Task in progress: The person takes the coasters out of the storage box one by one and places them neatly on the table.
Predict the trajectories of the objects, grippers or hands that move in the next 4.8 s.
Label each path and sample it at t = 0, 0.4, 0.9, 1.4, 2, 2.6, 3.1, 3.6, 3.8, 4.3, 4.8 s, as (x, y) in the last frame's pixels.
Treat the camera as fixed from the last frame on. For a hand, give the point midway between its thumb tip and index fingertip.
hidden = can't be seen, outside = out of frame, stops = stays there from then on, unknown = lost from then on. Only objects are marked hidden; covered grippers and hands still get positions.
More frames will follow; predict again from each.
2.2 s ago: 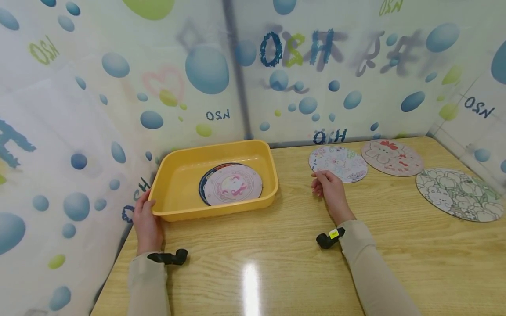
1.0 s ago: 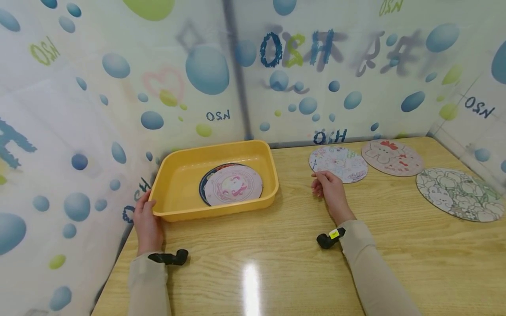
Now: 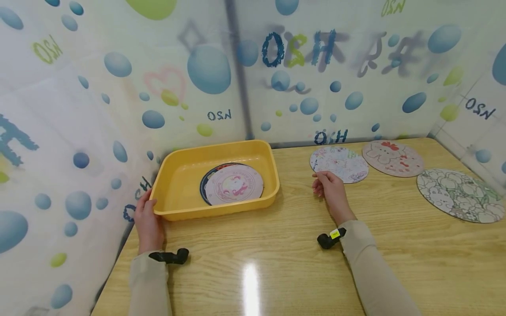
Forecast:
right hand: (312, 174) (312, 174) (313, 174) (313, 173) (313, 173) (313, 174) (312, 174) (313, 174) (313, 173) (300, 171) (273, 164)

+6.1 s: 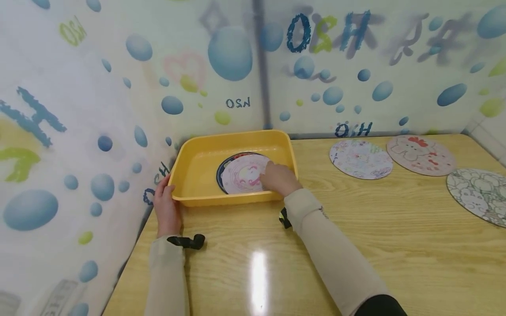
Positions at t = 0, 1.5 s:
pale pink round cartoon coaster: (248, 175) (251, 163)
right hand: (262, 171) (262, 156)

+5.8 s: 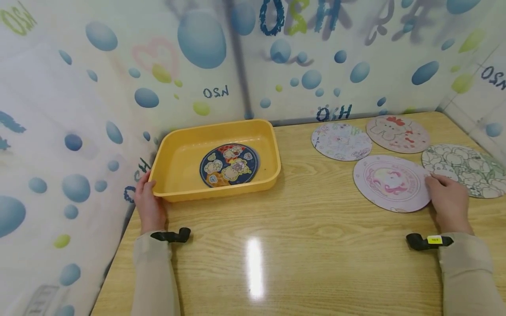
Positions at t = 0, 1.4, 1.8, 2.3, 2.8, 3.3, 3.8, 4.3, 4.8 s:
right hand: (428, 174) (407, 158) (363, 151) (315, 146) (272, 141) (237, 149) (237, 157) (242, 171) (238, 161)

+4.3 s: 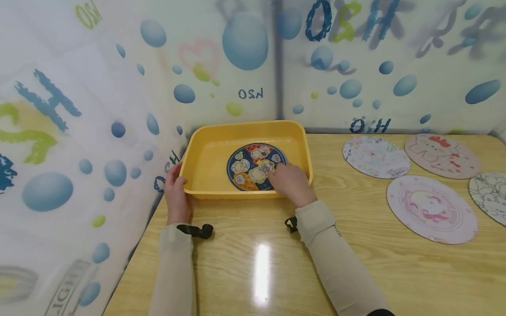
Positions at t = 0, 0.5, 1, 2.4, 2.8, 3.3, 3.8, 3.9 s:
dark blue round cartoon coaster: (256, 168) (251, 168) (250, 167) (237, 169) (238, 170) (247, 168) stops
right hand: (270, 174) (267, 165) (265, 169) (261, 161) (255, 170) (263, 164) stops

